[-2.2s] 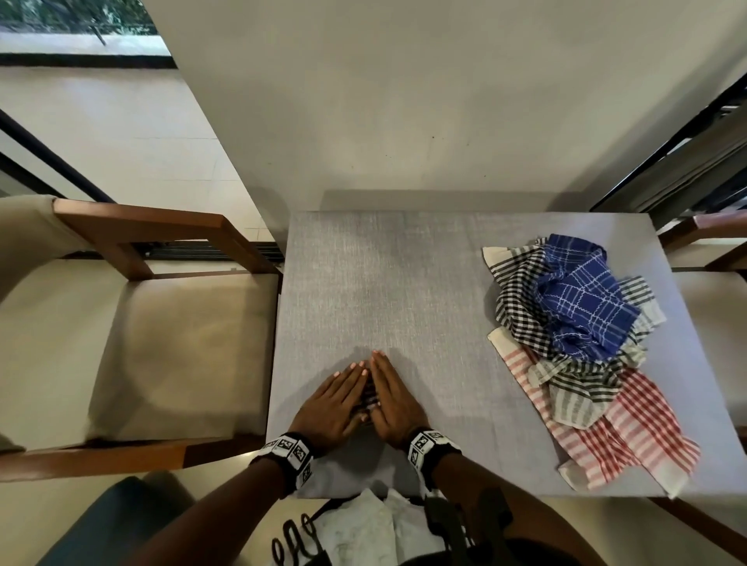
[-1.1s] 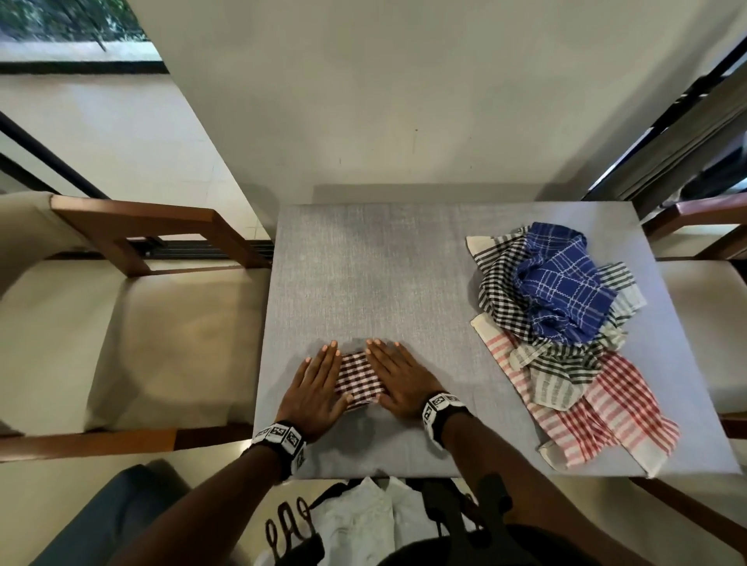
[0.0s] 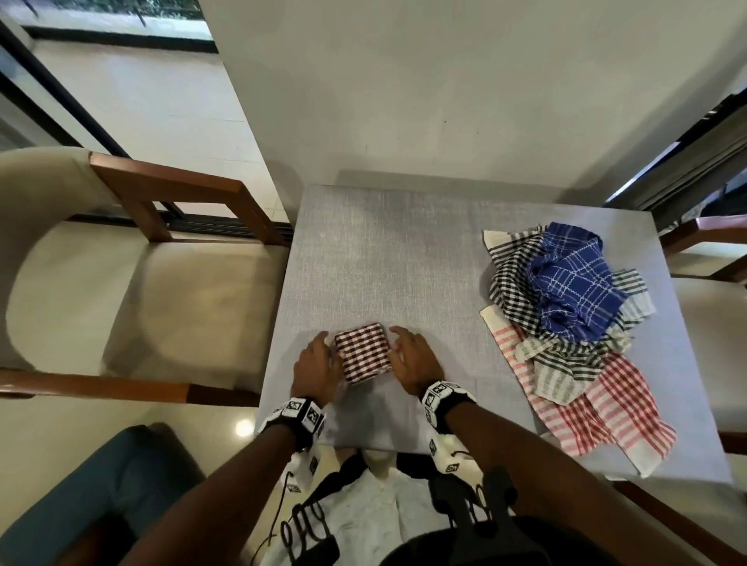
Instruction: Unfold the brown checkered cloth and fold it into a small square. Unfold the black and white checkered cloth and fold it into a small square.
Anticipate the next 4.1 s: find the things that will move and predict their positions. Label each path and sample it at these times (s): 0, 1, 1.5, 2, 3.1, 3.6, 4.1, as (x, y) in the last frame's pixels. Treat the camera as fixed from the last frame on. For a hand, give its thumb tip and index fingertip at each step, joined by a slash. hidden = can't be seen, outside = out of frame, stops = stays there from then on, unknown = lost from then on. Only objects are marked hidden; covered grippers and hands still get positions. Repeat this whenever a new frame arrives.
brown checkered cloth: (363, 352) (372, 399) (385, 405) stops
black and white checkered cloth: (514, 280) (514, 280) (514, 280) (514, 280) (514, 280) (522, 273) (556, 231)
left hand: (338, 351)/(328, 337) (342, 419)/(343, 428) (368, 407)/(360, 427) (355, 387)/(345, 412) (489, 319)/(493, 330) (500, 306)/(494, 292) (575, 196)/(578, 192)
right hand: (390, 349)/(393, 327) (389, 415)/(396, 432) (403, 422)/(410, 440) (410, 402)/(421, 429) (517, 327)/(533, 315) (554, 260)/(551, 266) (635, 172)/(620, 181)

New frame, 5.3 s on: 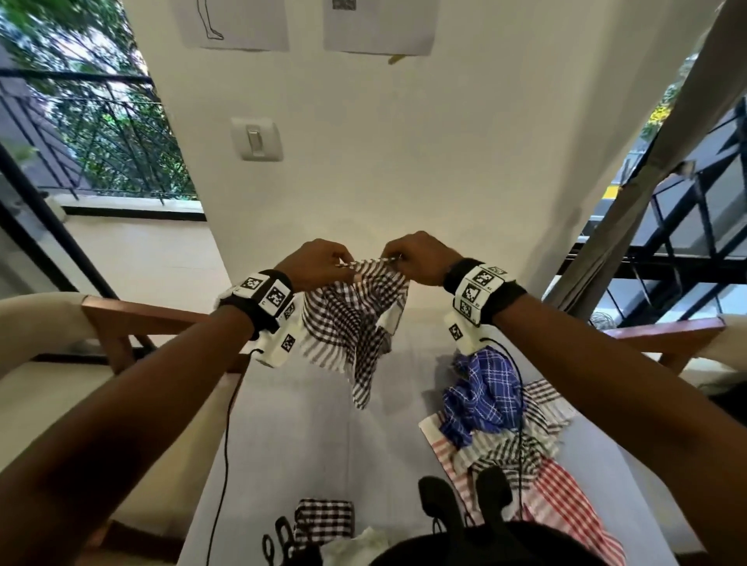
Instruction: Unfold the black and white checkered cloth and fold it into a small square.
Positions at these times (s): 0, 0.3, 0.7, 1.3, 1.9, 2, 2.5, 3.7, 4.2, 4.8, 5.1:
black and white checkered cloth: (353, 321) (354, 309) (345, 294) (335, 294) (341, 411) (341, 412) (340, 398) (341, 389) stops
left hand: (360, 276)/(349, 272) (315, 264)/(298, 268) (282, 243)/(270, 248) (233, 296)/(238, 284) (250, 476)/(254, 469) (247, 476)/(251, 469) (247, 394)/(251, 392) (312, 378)/(306, 365) (333, 411)/(322, 392) (300, 411)/(285, 396) (337, 389)/(332, 374)
right hand: (393, 262)/(386, 261) (423, 242)/(415, 242) (442, 233)/(433, 229) (454, 290)/(439, 285) (445, 469)/(433, 461) (443, 470)/(433, 464) (429, 379)/(429, 379) (369, 363)/(373, 348) (343, 413)/(351, 388) (383, 399)/(395, 376) (339, 393)/(341, 370)

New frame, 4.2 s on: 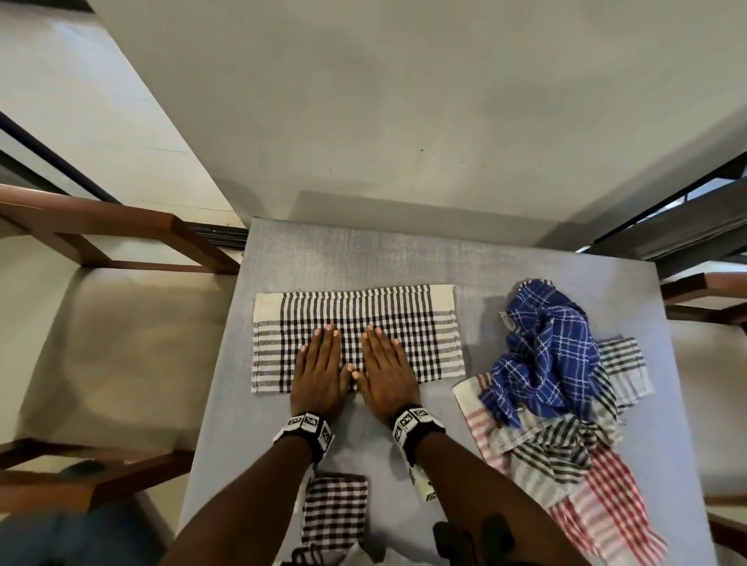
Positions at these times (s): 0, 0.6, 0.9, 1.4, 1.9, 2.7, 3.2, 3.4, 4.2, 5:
left hand: (345, 366)/(331, 337) (304, 368)/(284, 342) (352, 345)/(344, 318) (332, 335)/(324, 307) (292, 329)/(274, 302) (341, 319)/(333, 290) (302, 319)/(278, 290) (302, 322)/(273, 288) (328, 367)/(300, 327) (334, 377)/(317, 341)
right hand: (359, 370)/(368, 336) (410, 356)/(427, 324) (353, 347)/(356, 315) (341, 336)/(347, 304) (404, 316)/(425, 288) (356, 315)/(366, 282) (403, 306)/(423, 276) (403, 306)/(425, 275) (386, 357)/(407, 320) (397, 376)/(408, 337)

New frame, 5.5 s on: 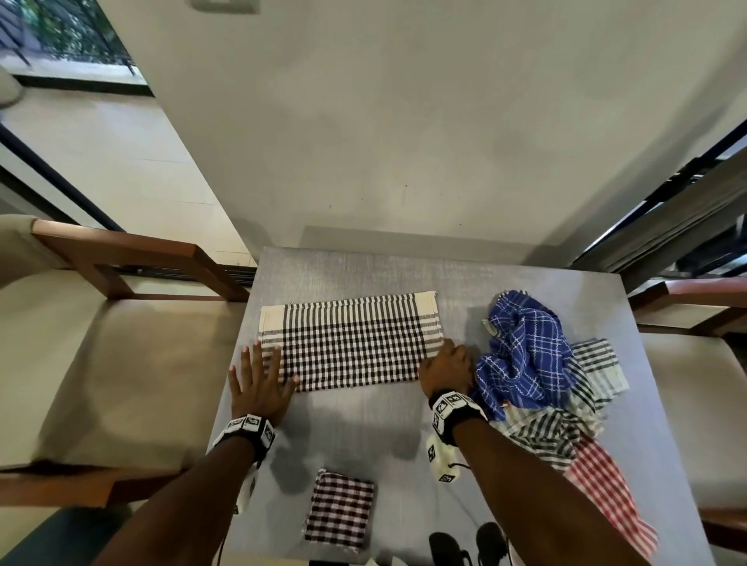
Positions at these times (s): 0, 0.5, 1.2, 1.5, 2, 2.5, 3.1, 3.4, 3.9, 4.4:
black and white checkered cloth: (351, 341) (372, 348) (370, 342) (334, 342) (314, 336) (311, 341) (312, 342) (344, 339) (348, 339) (356, 340)
left hand: (294, 376)/(274, 348) (410, 303)/(428, 294) (423, 284)/(425, 286) (374, 284)/(383, 281) (277, 303)/(288, 301) (260, 316)/(272, 314) (277, 326)/(263, 324) (323, 324)/(315, 303) (343, 326)/(341, 303) (340, 332)/(327, 304)
right hand: (428, 362)/(447, 348) (444, 350)/(445, 359) (442, 344)/(442, 347) (391, 345)/(394, 342) (293, 368)/(296, 365) (266, 384)/(275, 378) (319, 365)/(326, 333) (356, 362)/(365, 330) (347, 332)/(352, 307) (372, 330)/(391, 304)

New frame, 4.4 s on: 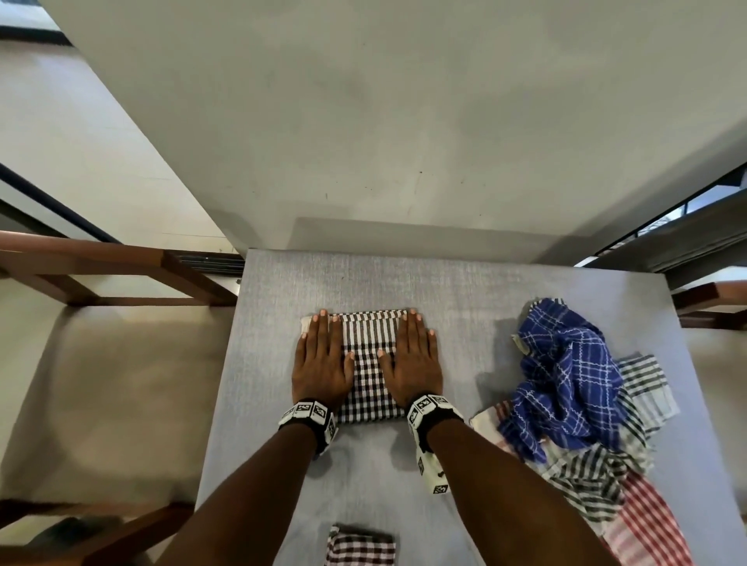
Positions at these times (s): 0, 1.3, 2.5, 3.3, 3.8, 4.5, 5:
black and white checkered cloth: (366, 364) (360, 364) (361, 365) (366, 368) (376, 396) stops
left hand: (347, 355)/(330, 321) (363, 378)/(334, 350) (356, 360)/(344, 324) (331, 332)/(325, 319) (327, 401)/(333, 392) (348, 435)/(347, 419) (356, 417)/(345, 381)
right hand: (384, 351)/(405, 317) (384, 376)/(395, 334) (379, 351)/(389, 319) (398, 317)/(396, 312) (422, 392)/(418, 382) (414, 423)/(422, 406) (358, 435)/(359, 387)

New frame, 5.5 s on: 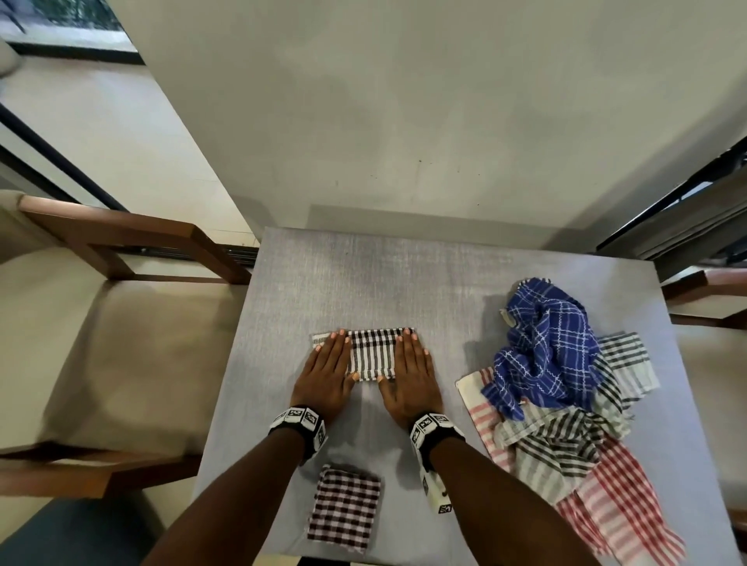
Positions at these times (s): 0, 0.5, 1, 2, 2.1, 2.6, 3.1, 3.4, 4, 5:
black and white checkered cloth: (370, 354) (371, 355) (364, 355) (380, 354) (378, 352) (376, 352) (374, 352) (376, 350) (339, 358) (325, 353)
left hand: (352, 375)/(343, 344) (375, 375)/(362, 340) (354, 371)/(331, 346) (375, 357)/(365, 332) (381, 352)/(379, 339) (370, 349)/(370, 350) (371, 343)/(370, 346) (370, 344)/(368, 346) (315, 338)/(316, 342) (307, 356)/(310, 362)
right hand: (381, 377)/(401, 339) (388, 383)/(401, 340) (376, 385)/(384, 342) (420, 345)/(432, 329) (424, 350)/(427, 344) (410, 346)/(418, 341) (401, 344)/(407, 344) (404, 341)/(406, 336) (350, 340)/(357, 332) (321, 354)/(322, 333)

